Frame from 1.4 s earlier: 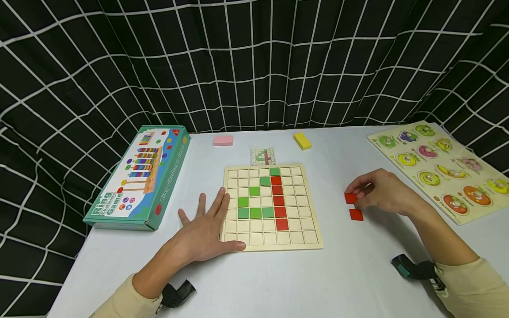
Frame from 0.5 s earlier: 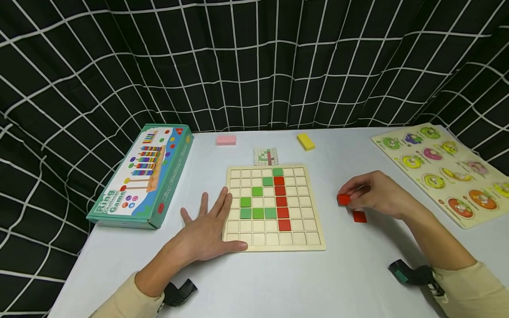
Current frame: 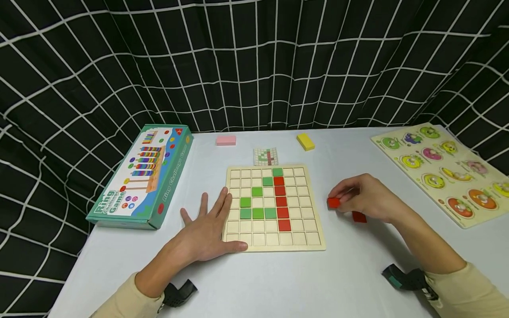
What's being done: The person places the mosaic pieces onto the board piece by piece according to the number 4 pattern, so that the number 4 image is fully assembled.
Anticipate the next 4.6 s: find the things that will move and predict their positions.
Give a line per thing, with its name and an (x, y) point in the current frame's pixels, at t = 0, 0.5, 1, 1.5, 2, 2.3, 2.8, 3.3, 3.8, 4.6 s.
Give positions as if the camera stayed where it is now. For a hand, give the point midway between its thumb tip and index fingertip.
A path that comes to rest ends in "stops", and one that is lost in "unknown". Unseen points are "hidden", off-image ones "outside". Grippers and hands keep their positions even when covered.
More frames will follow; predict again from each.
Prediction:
red square mosaic tile: (333, 202) (318, 209) (308, 218) (297, 226) (290, 232) (287, 236) stops
right hand: (338, 205) (323, 211) (314, 220) (305, 228) (298, 233) (296, 238) (295, 241) (294, 242) (300, 231) (335, 214)

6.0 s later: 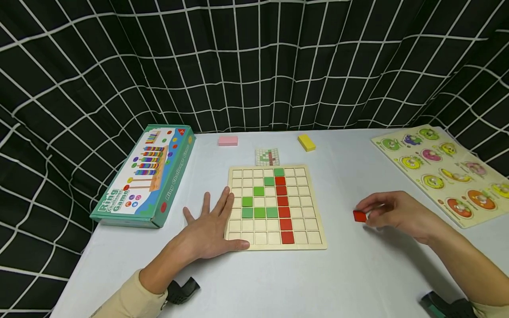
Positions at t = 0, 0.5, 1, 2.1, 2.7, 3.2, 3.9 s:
red square mosaic tile: (360, 216) (359, 215) (360, 215) (354, 211) (340, 208) (325, 205) (307, 205)
right hand: (366, 216) (364, 217) (365, 219) (359, 214) (344, 209) (328, 207) (311, 208)

